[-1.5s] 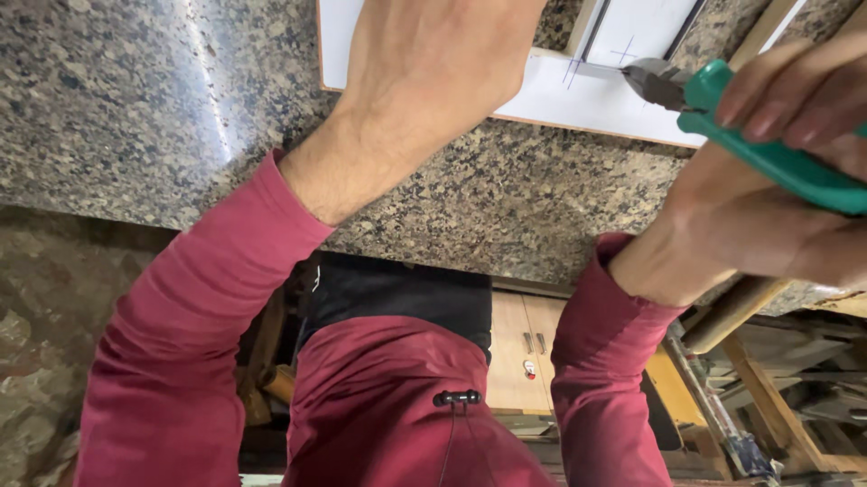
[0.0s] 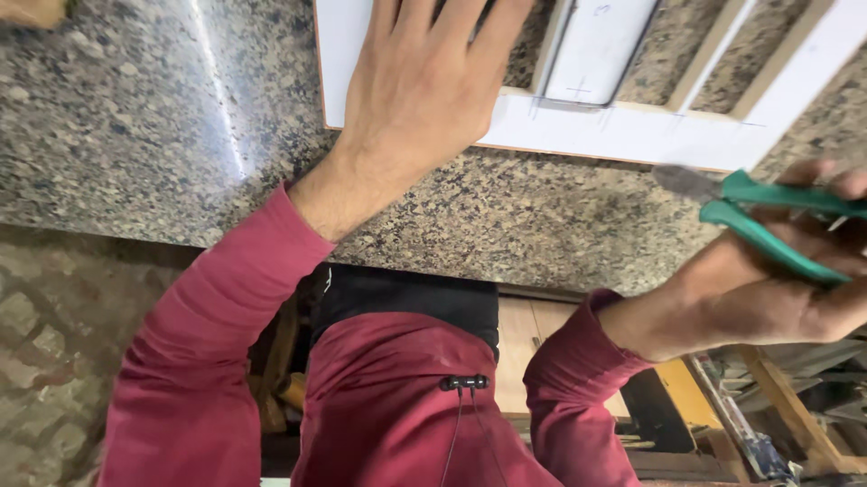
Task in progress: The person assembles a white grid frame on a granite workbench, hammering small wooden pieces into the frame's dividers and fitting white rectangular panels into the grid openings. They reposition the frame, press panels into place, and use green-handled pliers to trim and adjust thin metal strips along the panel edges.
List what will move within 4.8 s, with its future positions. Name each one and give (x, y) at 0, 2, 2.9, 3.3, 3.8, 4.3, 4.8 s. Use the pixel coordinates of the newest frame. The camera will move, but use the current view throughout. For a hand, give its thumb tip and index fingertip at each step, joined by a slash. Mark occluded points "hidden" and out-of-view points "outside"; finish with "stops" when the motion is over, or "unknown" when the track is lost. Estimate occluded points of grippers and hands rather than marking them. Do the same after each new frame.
green-handled pliers: (759, 216) outside stops
white grid frame: (576, 47) outside (530, 17) stops
black rectangular metal band: hidden outside (569, 159) (226, 119) (660, 313) (863, 364) (845, 376)
white-faced rectangular wooden block: hidden outside (572, 157) (223, 103) (665, 315) (858, 367) (836, 380)
left hand: (472, 46)/outside (328, 88)/(392, 47) (494, 205)/(514, 60) (161, 170)/(58, 29) (603, 356)/(672, 253) (774, 378)/outside (770, 369)/outside
right hand: outside outside (573, 213)/(651, 101) (458, 237)/(468, 177) (604, 305)/(733, 272) (760, 328)/outside (768, 381)/outside

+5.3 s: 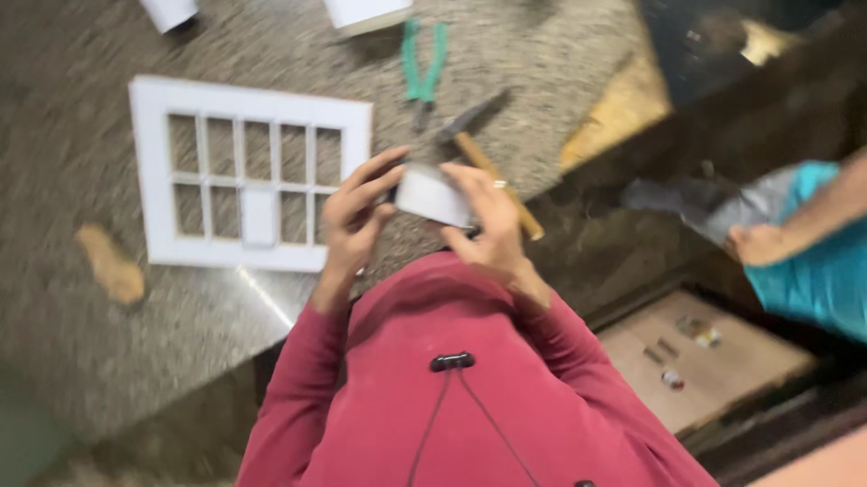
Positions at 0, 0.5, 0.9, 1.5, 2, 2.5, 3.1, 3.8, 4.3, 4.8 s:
black rectangular metal band: (433, 195) (367, 209) (356, 222) (358, 227) (390, 224) (390, 204) (369, 205) (328, 211) (307, 226) (231, 224)
white-faced rectangular wooden block: (433, 198) (376, 207) (366, 221) (366, 227) (394, 218) (405, 192) (371, 203) (339, 203) (317, 221) (304, 234)
left hand: (398, 205)/(401, 169) (347, 233)/(333, 199) (336, 241)/(334, 215) (323, 246)/(332, 234) (343, 242)/(346, 231) (376, 206)/(375, 204) (349, 216)/(348, 212) (316, 224)/(316, 214) (293, 237)/(299, 229) (257, 246)/(234, 251)
right hand: (438, 225)/(448, 169) (389, 232)/(378, 183) (363, 242)/(336, 204) (381, 209)/(373, 188) (423, 186)/(407, 183) (428, 162)/(410, 166) (388, 219)/(362, 190) (353, 226)/(312, 183) (335, 239)/(283, 211) (252, 200)/(203, 205)

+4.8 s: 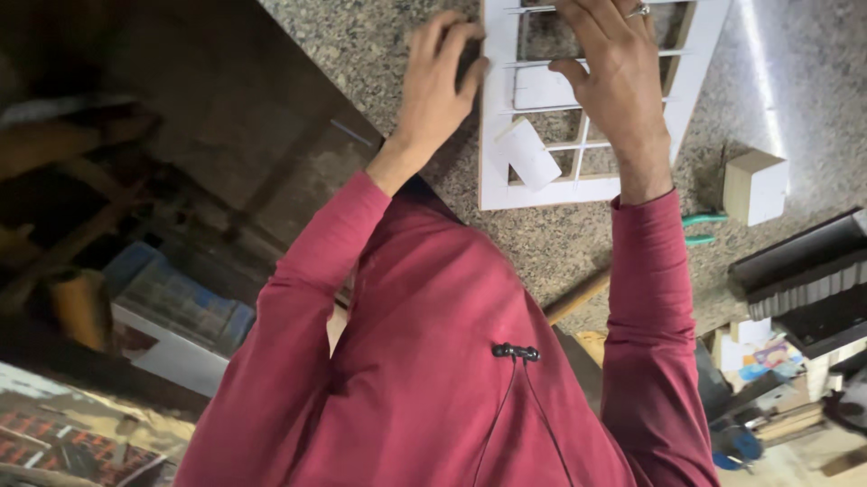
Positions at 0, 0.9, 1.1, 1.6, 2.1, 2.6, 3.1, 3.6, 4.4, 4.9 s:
black rectangular metal band: (522, 38) (559, 36) (560, 38) (561, 40) (559, 39) (558, 37) (561, 36) (560, 37) (558, 34) (561, 29)
left hand: (482, 64)/(476, 34) (516, 75)/(505, 20) (535, 80)/(540, 11) (531, 80)/(532, 28) (528, 79)/(537, 27) (527, 75)/(539, 26) (539, 74)/(543, 10) (541, 72)/(542, 17) (533, 63)/(537, 6) (525, 52)/outside
right hand: (558, 72)/(565, 13) (570, 85)/(589, 1) (589, 68)/(599, 9) (592, 69)/(600, 13) (594, 66)/(602, 14) (590, 62)/(604, 8) (588, 61)/(605, 1) (587, 61)/(596, 8) (579, 67)/outside (624, 234)/(653, 226)

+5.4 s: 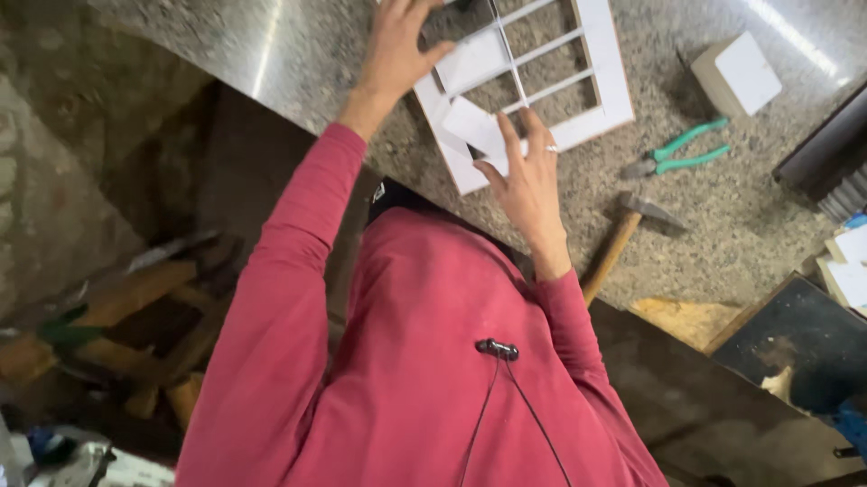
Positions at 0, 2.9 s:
white-faced rectangular wooden block: (478, 130) (564, 169)
left hand: (455, 46)/outside (417, 48)/outside
right hand: (480, 164)/(508, 114) (479, 85)/(485, 33)

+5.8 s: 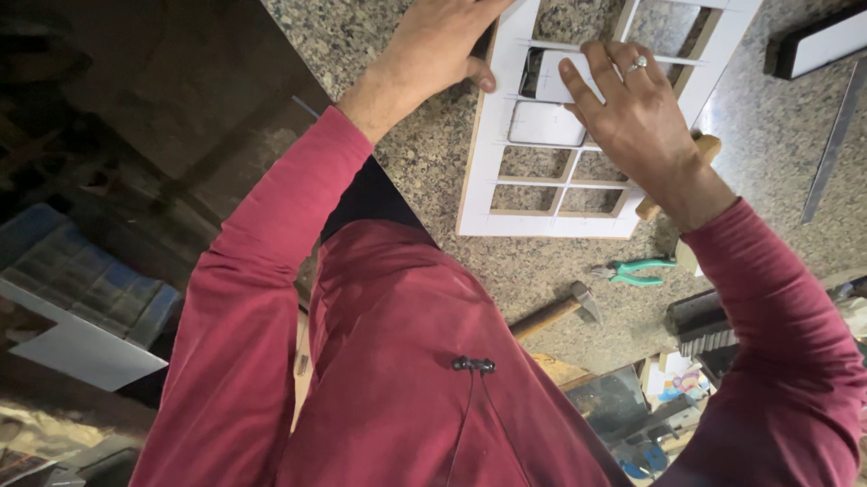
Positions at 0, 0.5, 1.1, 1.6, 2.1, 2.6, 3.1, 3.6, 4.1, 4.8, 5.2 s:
white-faced rectangular wooden block: (572, 78) (571, 77) (571, 67) (559, 65) (559, 75) (561, 85) (542, 82) (542, 84) (546, 84) stops
wooden-handled hammer: (553, 314) (553, 314) (553, 314) (536, 331) (685, 221) (602, 181) (609, 185) (622, 181) (631, 176) stops
right hand: (572, 105)/(570, 65) (564, 108)/(565, 66) (614, 207)/(667, 189) (539, 319)/(553, 297) (658, 210)/(689, 178) (601, 176)/(619, 140) (588, 177)/(613, 146) (611, 178)/(636, 144) (547, 109)/(541, 64) (587, 102)/(544, 72) (548, 112)/(546, 76)

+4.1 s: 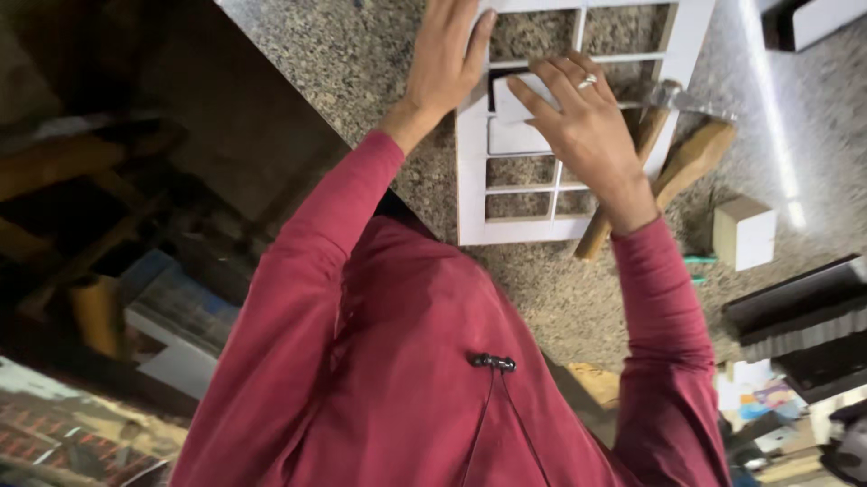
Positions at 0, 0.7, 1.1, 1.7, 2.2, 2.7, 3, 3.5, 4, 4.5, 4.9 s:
white-faced rectangular wooden block: (528, 96) (542, 91) (539, 92) (539, 93) (539, 95) (537, 90) (532, 82) (516, 91) (511, 98) (495, 102) (489, 97)
wooden-handled hammer: (634, 160) (634, 160) (634, 160) (634, 160) (634, 160) (634, 160) (633, 168) (656, 197) (613, 171) (585, 183) (601, 171)
left hand: (482, 20)/outside (473, 114)/(489, 22) (477, 113)/(494, 24) (482, 115)/(502, 25) (479, 114)/(500, 27) (519, 101)/(527, 56) (501, 91)/(522, 52) (481, 101)/(510, 61) (472, 107)/(500, 76) (459, 111)/(488, 77) (448, 109)/(474, 73)
right hand: (536, 118)/(520, 79) (579, 106)/(529, 86) (543, 121)/(532, 88) (546, 121)/(533, 87) (542, 122)/(533, 91) (538, 120)/(564, 59) (609, 162)/(665, 136) (618, 216)/(661, 168) (559, 196)/(602, 155) (548, 195)/(589, 147) (546, 191)/(589, 147)

